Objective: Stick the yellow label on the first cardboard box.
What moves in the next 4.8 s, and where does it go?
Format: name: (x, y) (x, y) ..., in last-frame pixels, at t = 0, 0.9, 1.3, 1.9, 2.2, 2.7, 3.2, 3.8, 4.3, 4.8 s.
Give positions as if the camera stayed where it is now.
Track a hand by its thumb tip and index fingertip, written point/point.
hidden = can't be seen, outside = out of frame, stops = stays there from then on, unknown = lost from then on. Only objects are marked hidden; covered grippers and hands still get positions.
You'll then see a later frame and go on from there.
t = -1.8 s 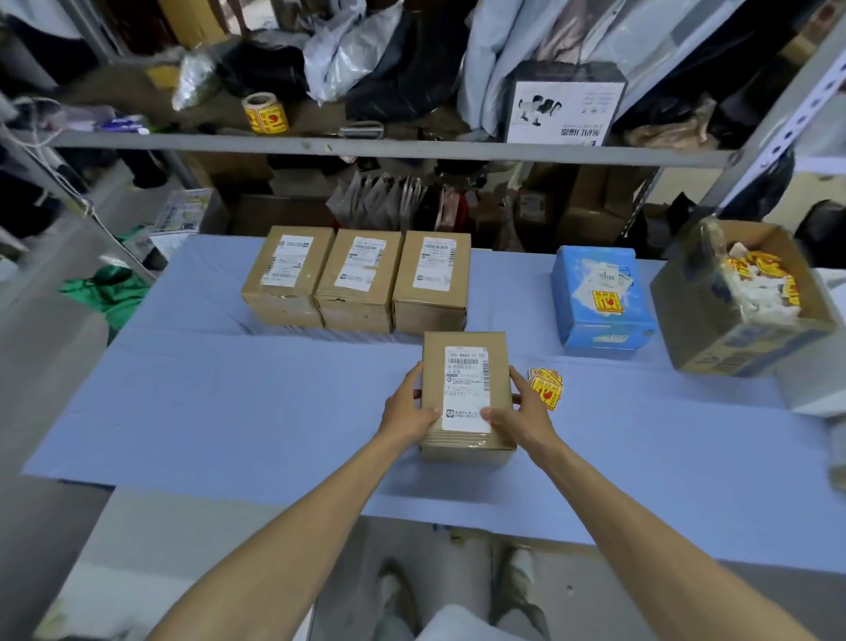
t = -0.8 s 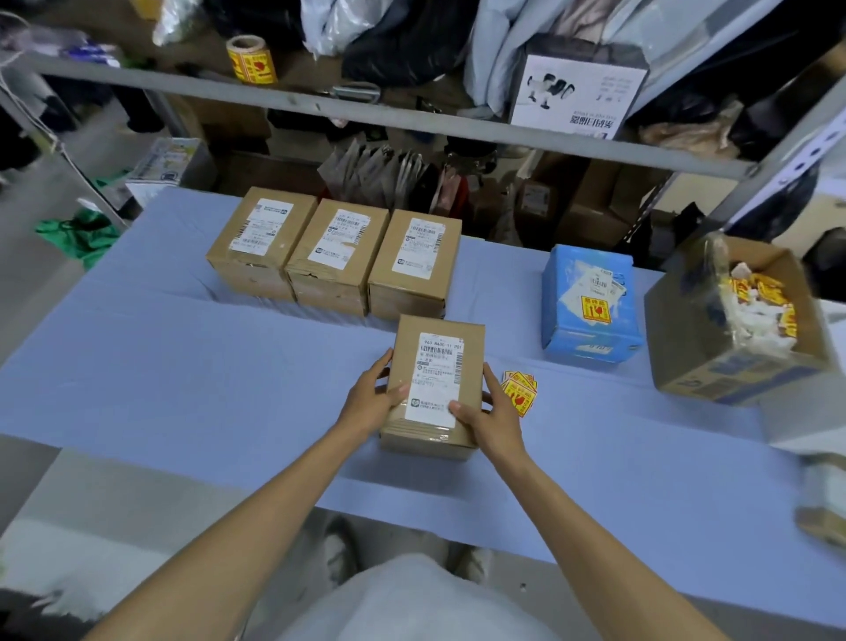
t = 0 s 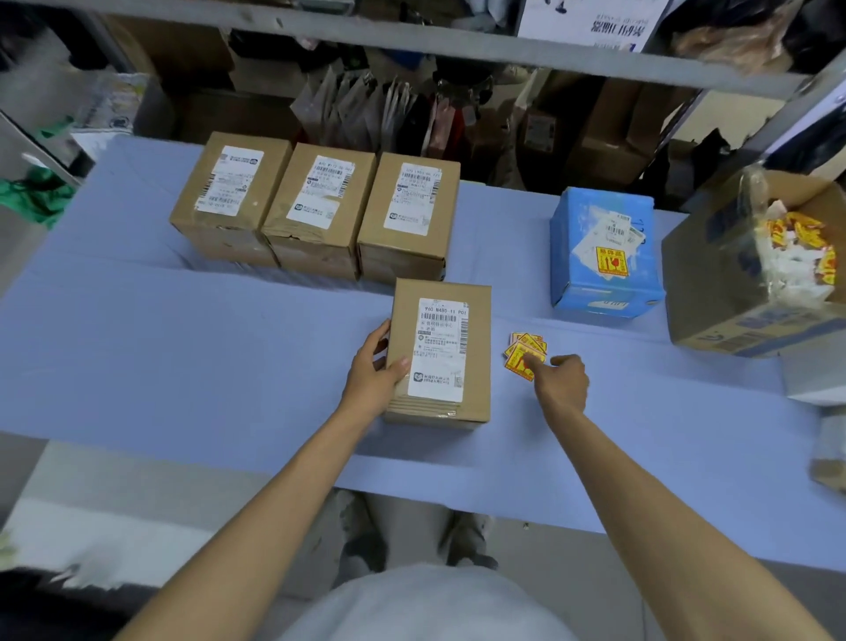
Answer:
yellow fragile label: (525, 358) (515, 316) (457, 318) (456, 309) (467, 316) (474, 311) (457, 322) (453, 326) (453, 321) (456, 318)
left hand: (404, 359)/(388, 320) (433, 319)/(426, 289) (449, 302)/(448, 303) (439, 310)/(435, 315) (435, 315)/(438, 318) (447, 316)/(450, 323) (453, 312)/(458, 318) (450, 316)/(455, 320) (457, 288)/(458, 308) (447, 283)/(452, 308)
right hand: (528, 355)/(551, 364) (520, 316)/(524, 318) (462, 313)/(466, 312) (455, 311)/(457, 315) (464, 310)/(467, 312) (478, 302)/(476, 299) (463, 312)/(459, 313) (457, 310)/(448, 312) (460, 295)/(452, 303) (468, 301)/(456, 308)

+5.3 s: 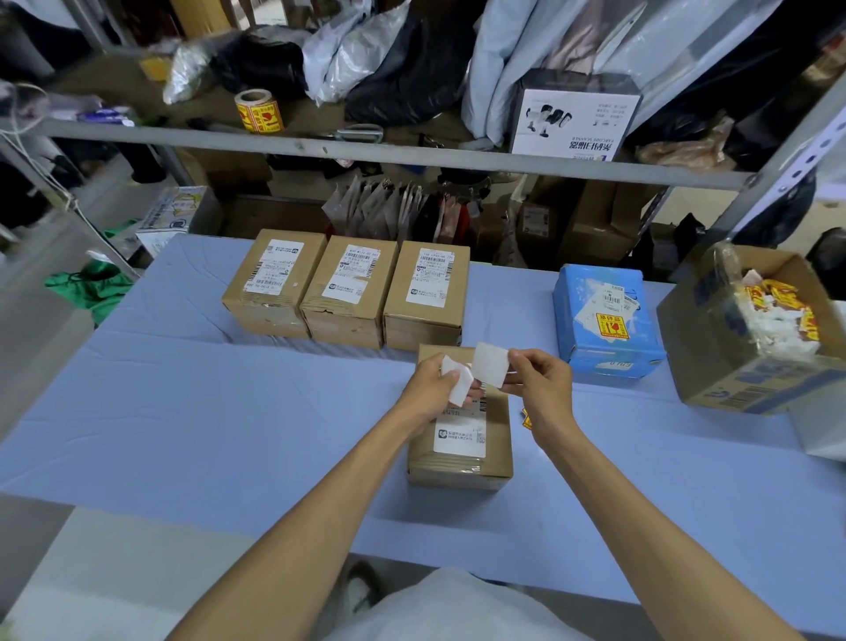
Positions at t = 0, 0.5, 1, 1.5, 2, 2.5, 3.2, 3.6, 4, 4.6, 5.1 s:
yellow fragile label: (490, 365) (488, 367) (486, 368) (483, 372) (484, 371) (482, 381) (466, 423) stops
left hand: (453, 369)/(466, 366) (444, 374)/(461, 374) (458, 359)/(464, 373) (497, 369)/(483, 360) (475, 363)/(474, 359) (469, 377)/(467, 371) (454, 421)/(437, 405) (448, 424)/(435, 405) (448, 424)/(440, 407) (461, 427)/(455, 409) (461, 441)/(450, 399)
right hand: (513, 352)/(501, 358) (513, 354)/(502, 363) (510, 356)/(500, 365) (499, 363)/(480, 360) (505, 366)/(504, 369) (493, 378)/(499, 375) (473, 427)/(494, 417) (469, 431)/(489, 419) (468, 433)/(484, 421) (471, 430)/(473, 420) (468, 433)/(473, 416)

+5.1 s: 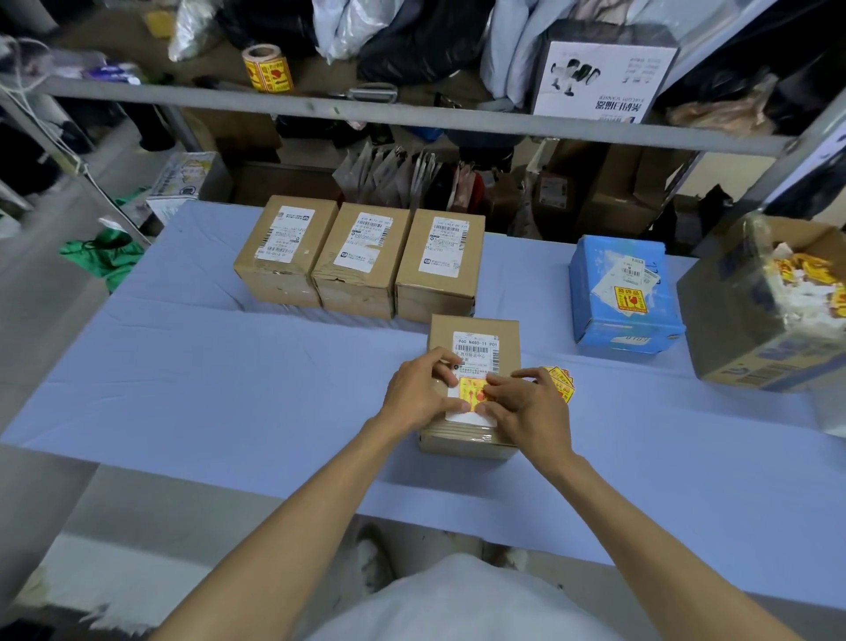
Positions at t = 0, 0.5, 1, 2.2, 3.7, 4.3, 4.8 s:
white label backing paper: hidden hidden (467, 337) (505, 319) hidden hidden hidden
left hand: (473, 410)/(463, 369) (444, 367)/(459, 346) (474, 333)/(491, 345) (502, 310)/(509, 320) (704, 299)/(718, 301) (816, 287)/(824, 257) (751, 290)/(748, 246)
right hand: (480, 403)/(485, 386) (497, 381)/(499, 378) (474, 344)/(467, 334) (504, 316)/(503, 306) (740, 308)/(740, 310) outside (770, 278)/(769, 263)

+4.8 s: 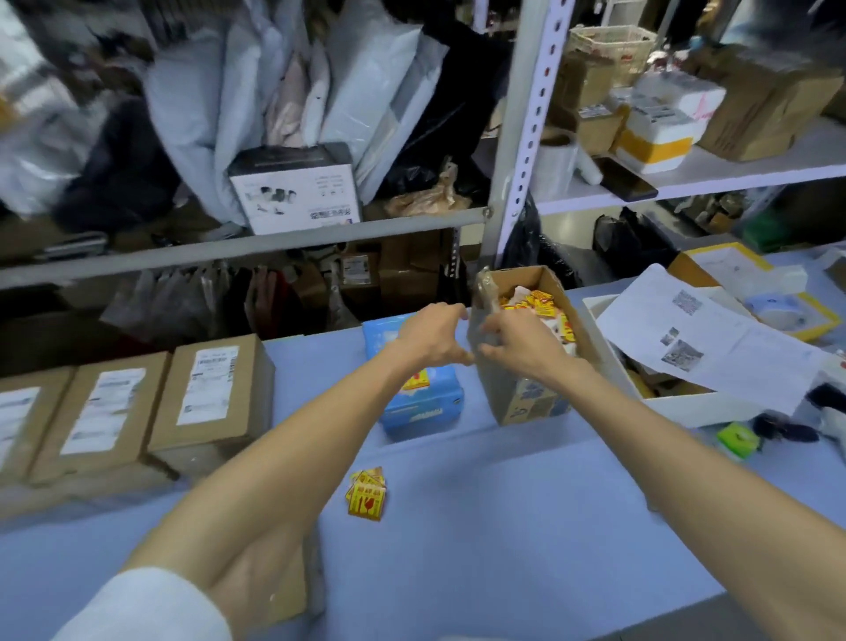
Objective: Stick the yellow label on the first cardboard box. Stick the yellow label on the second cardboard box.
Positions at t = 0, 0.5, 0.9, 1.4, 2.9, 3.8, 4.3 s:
brown cardboard box with shipping label: (293, 575) (293, 575) (258, 544) (258, 545) (319, 381) stops
left hand: (473, 358)/(464, 315) (248, 478)/(229, 440) (221, 551)/(191, 509) (223, 582)/(184, 529) (303, 397)/(283, 364) (200, 410)/(170, 369) (196, 414)/(177, 374)
right hand: (481, 344)/(482, 328) (281, 451)/(281, 412) (269, 525)/(291, 476) (240, 573)/(272, 510) (320, 387)/(336, 360) (202, 413)/(230, 375) (207, 408)/(246, 363)

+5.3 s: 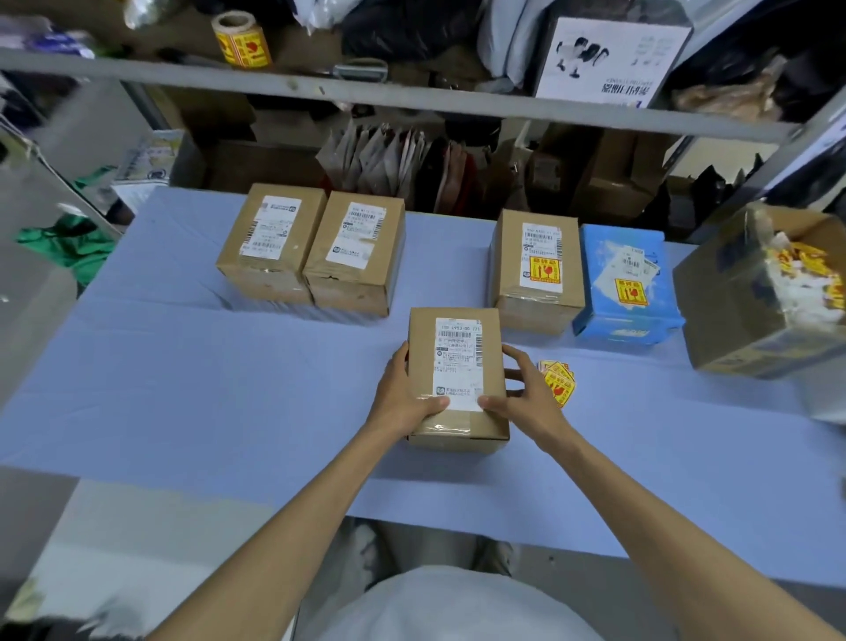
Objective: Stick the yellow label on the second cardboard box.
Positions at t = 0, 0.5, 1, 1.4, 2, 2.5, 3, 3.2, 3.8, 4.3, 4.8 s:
brown cardboard box with shipping label: (456, 377) (485, 390) stops
yellow fragile label: (558, 385) (558, 385) (554, 387) (560, 386) (539, 346) (505, 343) (531, 336) (524, 347) (528, 350) (518, 360) (510, 363)
left hand: (450, 401)/(419, 343) (477, 402)/(445, 353) (468, 401)/(441, 356) (467, 402)/(441, 356) (501, 346)/(477, 317) (496, 335)/(493, 331) (498, 344)/(497, 341) (496, 335)/(500, 338) (503, 353)/(509, 356) stops
right hand: (476, 399)/(496, 346) (510, 413)/(535, 363) (559, 382)/(581, 393) (569, 387)/(572, 392) (547, 354)/(562, 339) (509, 341)/(512, 336) (530, 330)/(529, 329) (520, 341)/(519, 333) (527, 344)/(529, 330) (518, 349)/(524, 336) (513, 354)/(504, 351)

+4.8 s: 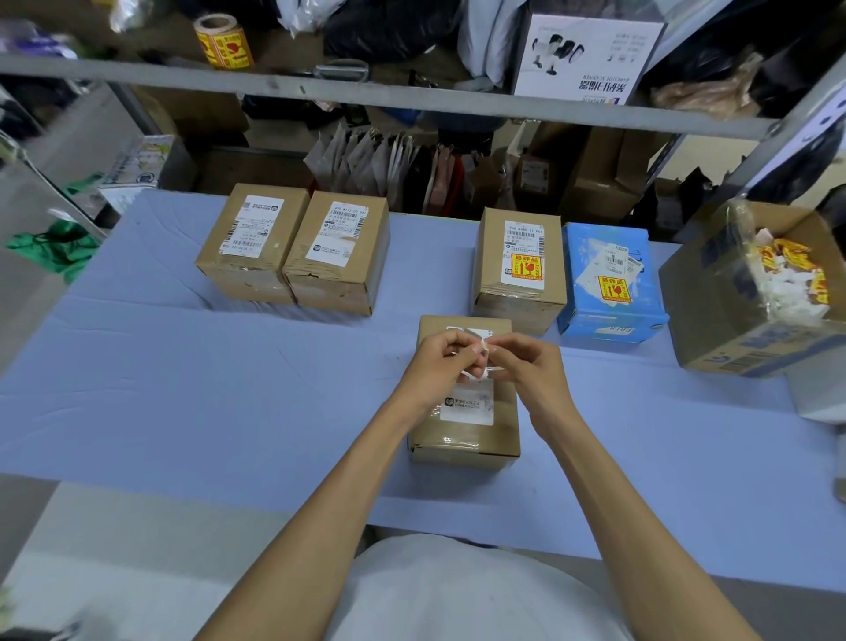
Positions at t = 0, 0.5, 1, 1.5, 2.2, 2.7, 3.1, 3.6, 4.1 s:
yellow fragile label: (485, 355) (484, 351) (479, 344) (477, 343) (488, 335) (489, 339) (487, 340) (491, 342) (484, 348)
left hand: (477, 345)/(487, 351) (476, 332)/(479, 340) (464, 334)/(468, 336) (469, 332)/(472, 334) (443, 322)/(442, 351) (434, 345)/(453, 348) (438, 362)/(461, 345) (507, 338)/(505, 332) (495, 336)/(489, 336)
right hand: (488, 347)/(479, 345) (490, 337)/(481, 338) (489, 336)/(480, 336) (494, 332)/(486, 334) (514, 330)/(506, 330) (513, 332)/(507, 333) (513, 332)/(506, 333) (511, 334)/(500, 333) (503, 337)/(488, 332)

